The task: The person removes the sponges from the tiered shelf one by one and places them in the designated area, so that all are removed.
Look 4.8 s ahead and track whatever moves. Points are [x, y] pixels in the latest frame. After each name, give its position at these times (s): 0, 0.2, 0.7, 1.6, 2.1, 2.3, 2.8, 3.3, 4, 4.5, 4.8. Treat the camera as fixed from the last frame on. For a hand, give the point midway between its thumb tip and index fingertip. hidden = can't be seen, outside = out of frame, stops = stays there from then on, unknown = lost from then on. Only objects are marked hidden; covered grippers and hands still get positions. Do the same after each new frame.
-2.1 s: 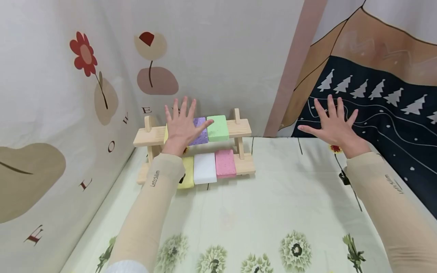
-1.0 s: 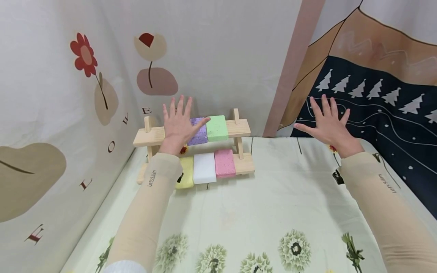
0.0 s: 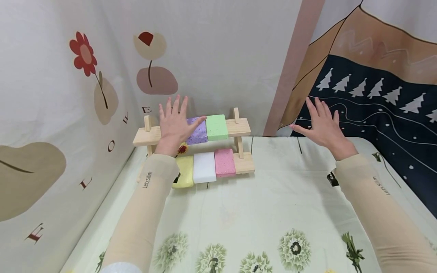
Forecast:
right hand: [294, 111] [292, 111] [289, 115] [280, 122] [273, 125] [272, 125] [272, 126] [269, 125] [258, 128] [250, 130] [247, 131]

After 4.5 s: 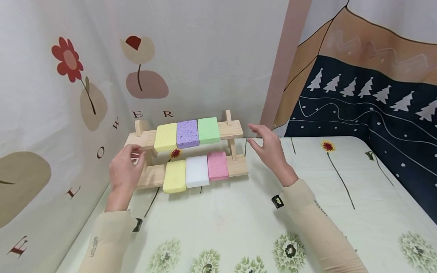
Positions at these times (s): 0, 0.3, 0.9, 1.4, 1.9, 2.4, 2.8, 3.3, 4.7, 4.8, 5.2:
left hand: [134, 150] [132, 153] [130, 159] [131, 162] [133, 163] stops
right hand: [242, 132] [239, 133] [233, 134] [228, 136] [223, 137] [220, 138] [217, 139] [214, 139] [211, 136] stops

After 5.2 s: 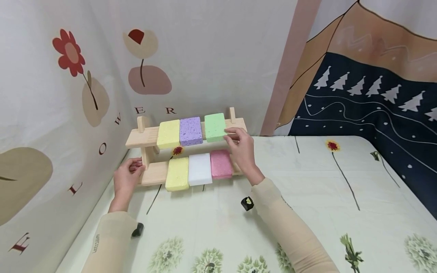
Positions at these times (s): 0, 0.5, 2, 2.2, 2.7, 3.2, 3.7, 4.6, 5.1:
green sponge: [216, 127] [221, 125] [251, 128] [256, 129] [263, 128] [266, 132] [268, 140] [268, 146] [270, 147]
right hand: [218, 133] [224, 131] [256, 135] [260, 137] [268, 136] [271, 139] [273, 145] [274, 152] [275, 152]

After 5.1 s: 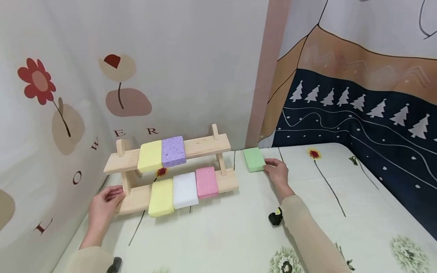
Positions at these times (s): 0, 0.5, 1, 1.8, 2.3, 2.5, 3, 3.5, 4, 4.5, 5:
right hand: [260, 163] [259, 164] [260, 161] [258, 155] [254, 153] [254, 153] [250, 152] [246, 152] [237, 151] [220, 148] [203, 151]

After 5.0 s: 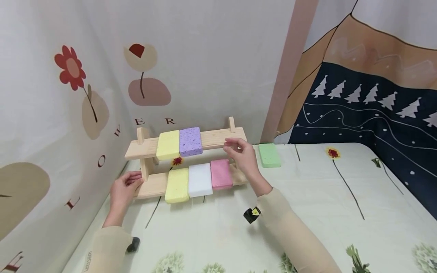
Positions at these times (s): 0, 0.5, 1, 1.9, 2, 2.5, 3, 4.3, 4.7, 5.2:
purple sponge: [190, 141] [190, 141] [190, 141] [190, 142] [190, 142] [191, 142] [195, 141] [221, 135] [230, 134] [246, 132]
right hand: [219, 144] [209, 144] [202, 144] [194, 144] [194, 144] [194, 144] [199, 145] [227, 142] [237, 140] [252, 139]

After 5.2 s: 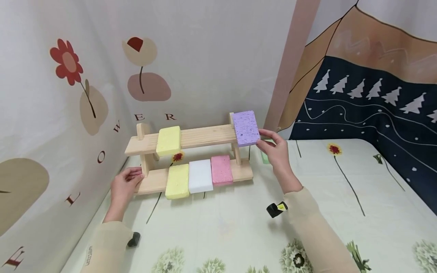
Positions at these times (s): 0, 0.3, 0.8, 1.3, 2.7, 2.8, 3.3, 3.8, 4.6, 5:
purple sponge: [247, 128] [256, 127] [271, 127] [285, 128] [298, 150] stops
right hand: [253, 136] [263, 135] [278, 135] [293, 137] [305, 155] [305, 155] [306, 155] [309, 149] [263, 133] [225, 134]

